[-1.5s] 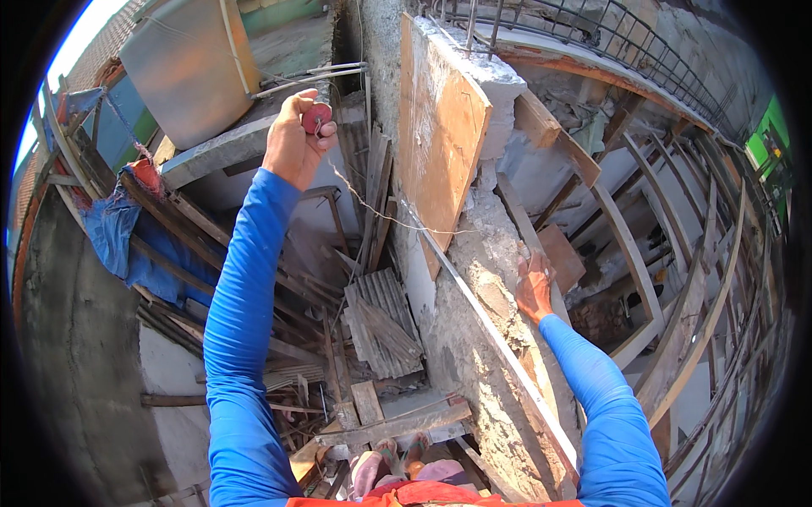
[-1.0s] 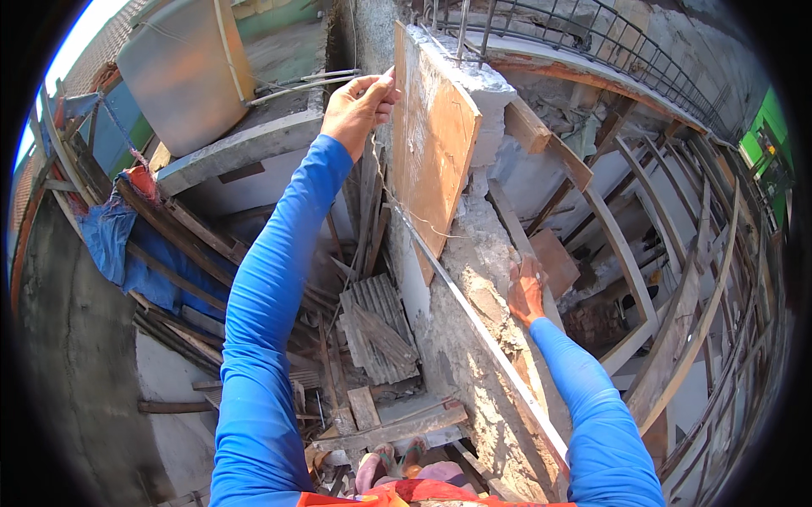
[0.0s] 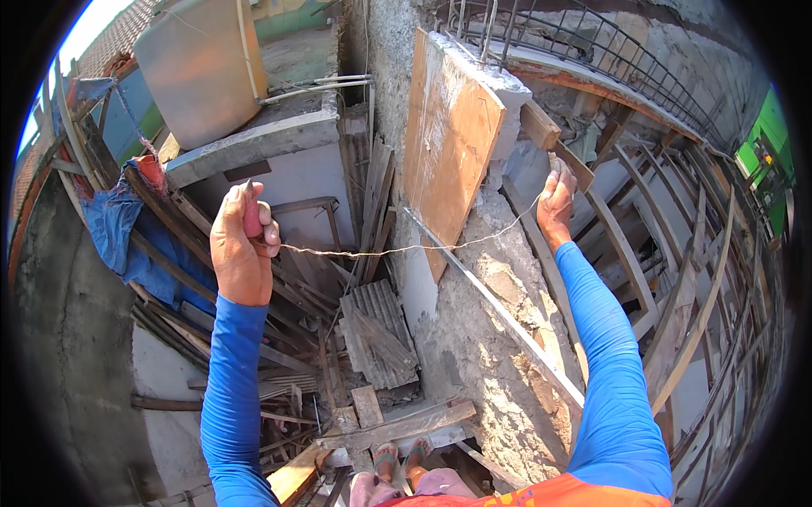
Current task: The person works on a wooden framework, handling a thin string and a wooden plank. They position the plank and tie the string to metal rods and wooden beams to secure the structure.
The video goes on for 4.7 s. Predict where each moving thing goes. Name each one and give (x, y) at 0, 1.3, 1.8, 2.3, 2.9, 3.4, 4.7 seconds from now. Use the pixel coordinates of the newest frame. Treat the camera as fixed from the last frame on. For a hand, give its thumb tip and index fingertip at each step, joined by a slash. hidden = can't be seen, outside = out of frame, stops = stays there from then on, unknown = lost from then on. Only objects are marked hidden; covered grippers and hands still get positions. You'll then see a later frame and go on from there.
thin white string: (412, 247) (390, 212) (435, 190) (462, 148) (460, 122) (467, 100) (484, 101)
left hand: (234, 189)/(259, 187) (220, 237)/(239, 264) (437, 91)/(441, 93) (482, 72)/(478, 69) (457, 72)/(462, 71) (455, 58)/(460, 63) (473, 67)/(464, 68)
right hand: (554, 172)/(560, 158) (483, 70)/(494, 68) (475, 76)/(486, 67) (482, 82)/(484, 73) (480, 73)/(491, 63) (494, 82)/(503, 65) (508, 80)/(518, 66)

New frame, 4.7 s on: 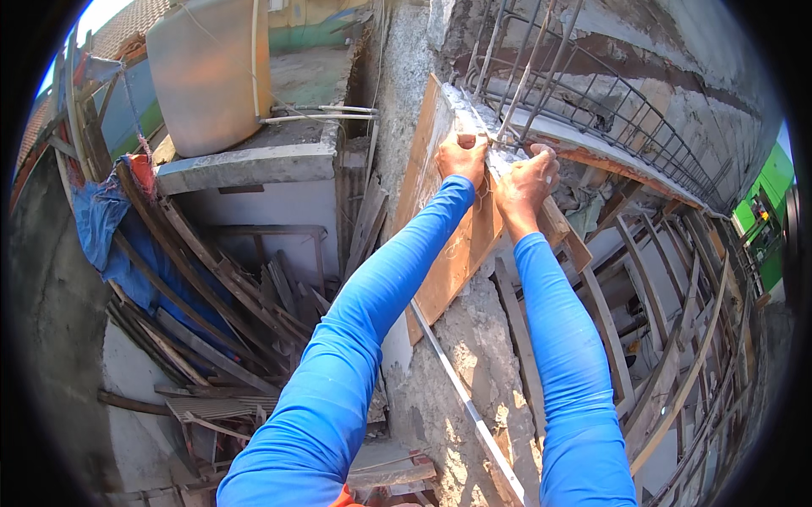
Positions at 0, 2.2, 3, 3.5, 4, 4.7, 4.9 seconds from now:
thin white string: (490, 184) (428, 193) (475, 328) (460, 339) (389, 310) (358, 267) (355, 261)
left hand: (484, 140)/(473, 139) (357, 161)/(367, 194) (434, 478)/(464, 476) (397, 487)/(426, 479) (297, 464)/(324, 467) (242, 395)/(256, 402) (239, 379)/(255, 383)
right hand: (521, 164)/(536, 149) (523, 148)/(522, 143) (520, 142)/(519, 140) (530, 137)/(531, 140) (519, 137)/(524, 137) (520, 145)/(525, 140) (524, 144)/(530, 140)

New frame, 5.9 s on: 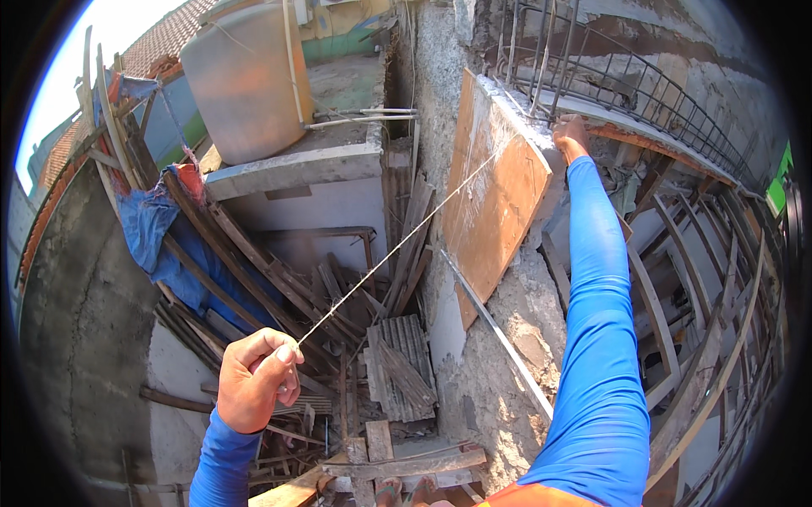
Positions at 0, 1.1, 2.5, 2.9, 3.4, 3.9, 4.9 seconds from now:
thin white string: (400, 245) (366, 268) (327, 235) (328, 228) (338, 236) (338, 247) (314, 246)
left hand: (289, 346)/(292, 362) (217, 399)/(218, 412) (151, 355)/(155, 372) (144, 348)/(151, 367) (168, 348)/(170, 364) (179, 354)/(180, 371) (150, 370)/(156, 387)

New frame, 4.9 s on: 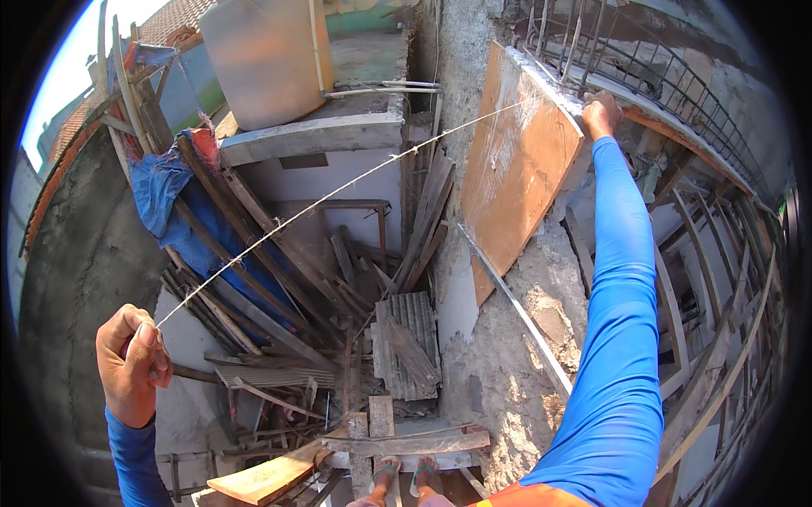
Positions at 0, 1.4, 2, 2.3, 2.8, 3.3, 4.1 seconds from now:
thin white string: (336, 191) (353, 218) (353, 217) (349, 216) (342, 224) (324, 216) (339, 224)
small red string spool: hidden (170, 367) (170, 363) (161, 372) (147, 379) (108, 400) hidden
left hand: (141, 318)/(147, 339) (204, 348)/(207, 361) (205, 344)/(204, 358) (197, 350)/(196, 368) (181, 362)/(176, 377) (124, 381)/(122, 398) (108, 432)/(115, 450)
right hand: (584, 94)/(595, 99) (593, 114)/(597, 112) (603, 78)/(603, 90) (617, 96)/(617, 106) (640, 113)/(640, 121) (627, 139)/(637, 137) (614, 143)/(624, 144)

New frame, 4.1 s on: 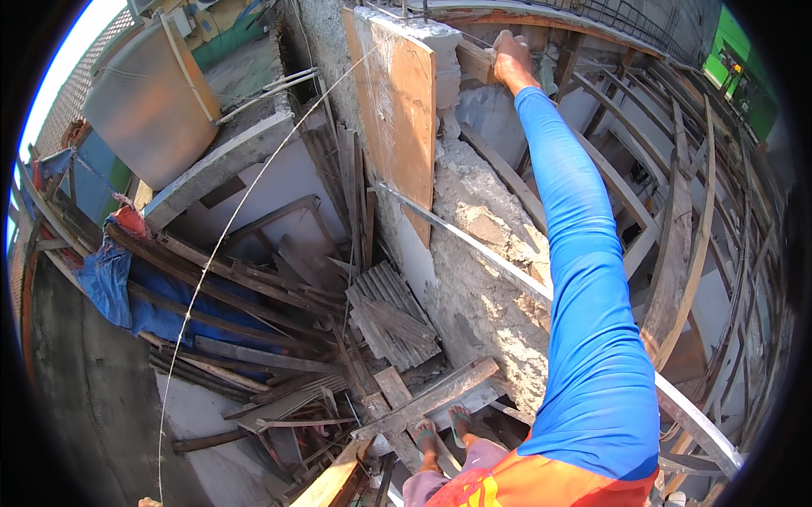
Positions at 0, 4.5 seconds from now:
thin white string: (235, 215) (241, 450)
right hand: (487, 51)/(498, 48) (451, 109)/(422, 96)

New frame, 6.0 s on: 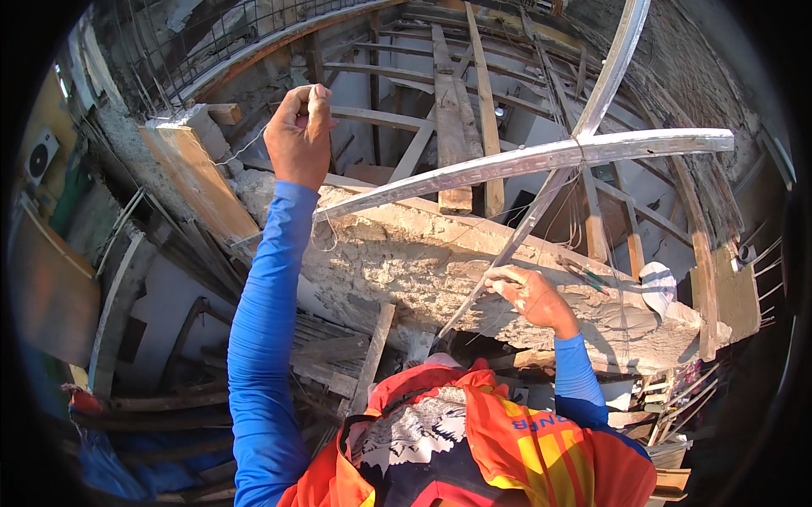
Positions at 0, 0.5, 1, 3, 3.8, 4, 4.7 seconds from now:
thin white string: (241, 150) (390, 59) (389, 85) (337, 115) (368, 144) (346, 127) hidden
left hand: (330, 89)/(334, 93) (496, 66)/(504, 76) (525, 103)/(538, 110) (472, 132)/(468, 135) (552, 198)/(538, 175) (556, 193)/(545, 169) (549, 186)/(548, 161)
right hand: (504, 279)/(497, 270) (560, 130)/(552, 127) (510, 124)/(512, 111) (695, 224)/(700, 230) (677, 239)/(681, 243) (677, 240)/(681, 245) (673, 245)/(675, 235)

